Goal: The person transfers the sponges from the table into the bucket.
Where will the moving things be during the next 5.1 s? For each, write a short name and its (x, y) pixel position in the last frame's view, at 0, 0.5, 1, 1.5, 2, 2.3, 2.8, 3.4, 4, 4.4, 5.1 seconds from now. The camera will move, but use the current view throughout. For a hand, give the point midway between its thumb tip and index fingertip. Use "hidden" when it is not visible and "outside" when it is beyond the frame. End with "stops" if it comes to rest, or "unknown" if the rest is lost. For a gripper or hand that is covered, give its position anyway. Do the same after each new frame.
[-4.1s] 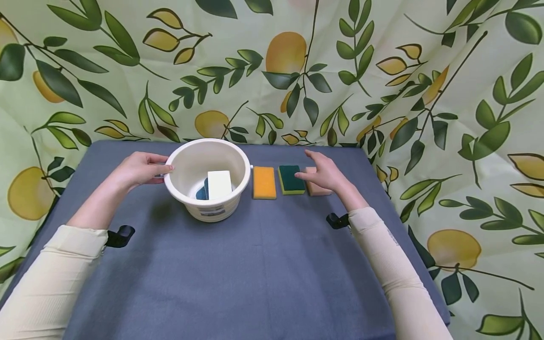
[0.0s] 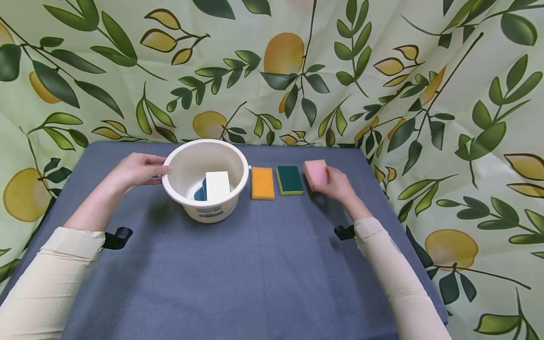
pink sponge: (316, 174) (315, 169) (309, 164) (301, 160) (292, 156) (284, 153) (263, 150) (233, 154) (215, 165) (214, 175) (217, 177)
right hand: (323, 178) (322, 173) (316, 168) (308, 163) (299, 159) (291, 157) (268, 155) (237, 162) (220, 170) (214, 169) (253, 153)

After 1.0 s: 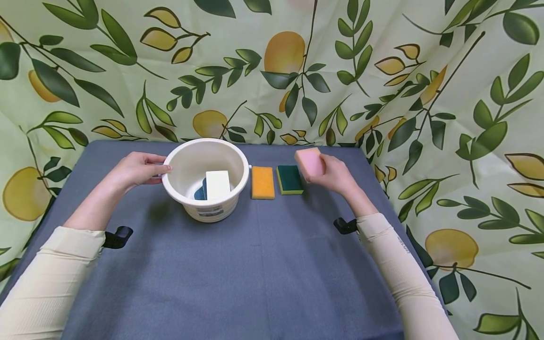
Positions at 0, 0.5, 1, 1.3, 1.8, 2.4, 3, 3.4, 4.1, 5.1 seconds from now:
pink sponge: (309, 163) (302, 159) (293, 156) (285, 153) (264, 149) (233, 154) (215, 164) (215, 174) stops
right hand: (316, 167) (309, 163) (299, 159) (291, 156) (269, 154) (237, 161) (220, 169) (214, 168) (253, 153) (292, 165)

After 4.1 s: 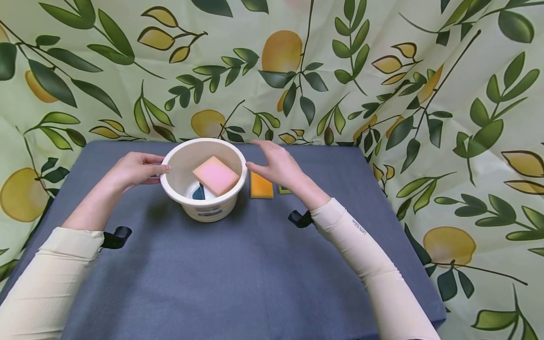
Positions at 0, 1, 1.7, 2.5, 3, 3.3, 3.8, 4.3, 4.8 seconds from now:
green and yellow sponge: (285, 189) (285, 189) (285, 189) (286, 175) (285, 173) (284, 174) (284, 174) (287, 174) (291, 172)
right hand: (251, 152) (290, 164) (297, 173) (293, 177) (291, 178) (291, 178) (291, 178) (292, 178) (298, 176)

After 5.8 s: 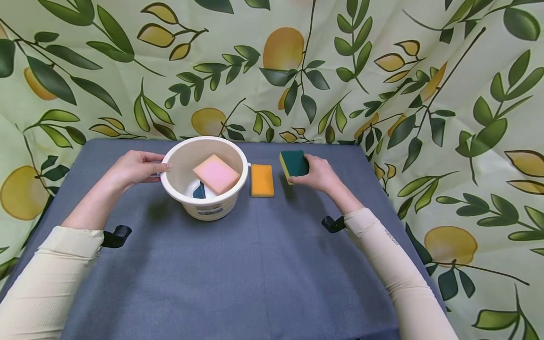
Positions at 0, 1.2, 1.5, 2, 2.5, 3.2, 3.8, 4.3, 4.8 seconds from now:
green and yellow sponge: (293, 165) (276, 153) (269, 152) (253, 153) (238, 154) (222, 157) (214, 160) (210, 162) (216, 169)
right hand: (299, 167) (282, 154) (274, 153) (259, 154) (243, 155) (227, 158) (219, 161) (214, 163) (219, 159)

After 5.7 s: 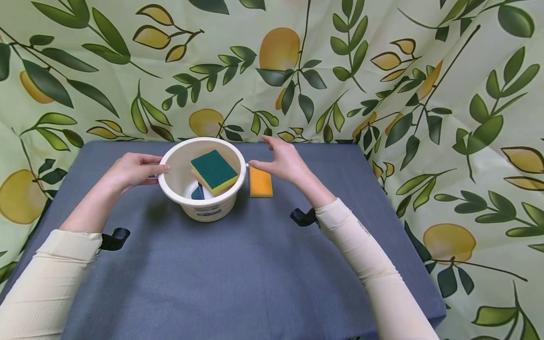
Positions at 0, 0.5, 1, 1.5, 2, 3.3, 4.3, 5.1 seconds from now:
orange sponge: (260, 182) (260, 182) (260, 182) (260, 182) (256, 179) (255, 176) (257, 177) (265, 172)
right hand: (257, 149) (270, 156) (271, 167) (266, 176) (262, 180) (260, 184) (262, 184) (272, 178)

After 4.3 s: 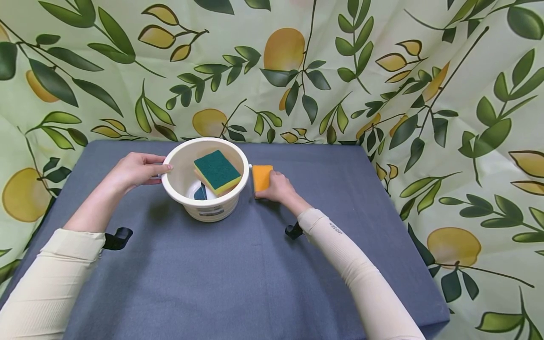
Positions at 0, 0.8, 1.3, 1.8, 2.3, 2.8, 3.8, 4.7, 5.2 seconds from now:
orange sponge: (262, 179) (270, 174) (272, 168) (273, 158) (269, 151) (255, 149) (224, 153) (215, 164) (217, 164)
right hand: (265, 184) (275, 179) (278, 174) (278, 165) (275, 158) (261, 153) (230, 157) (218, 159) unknown

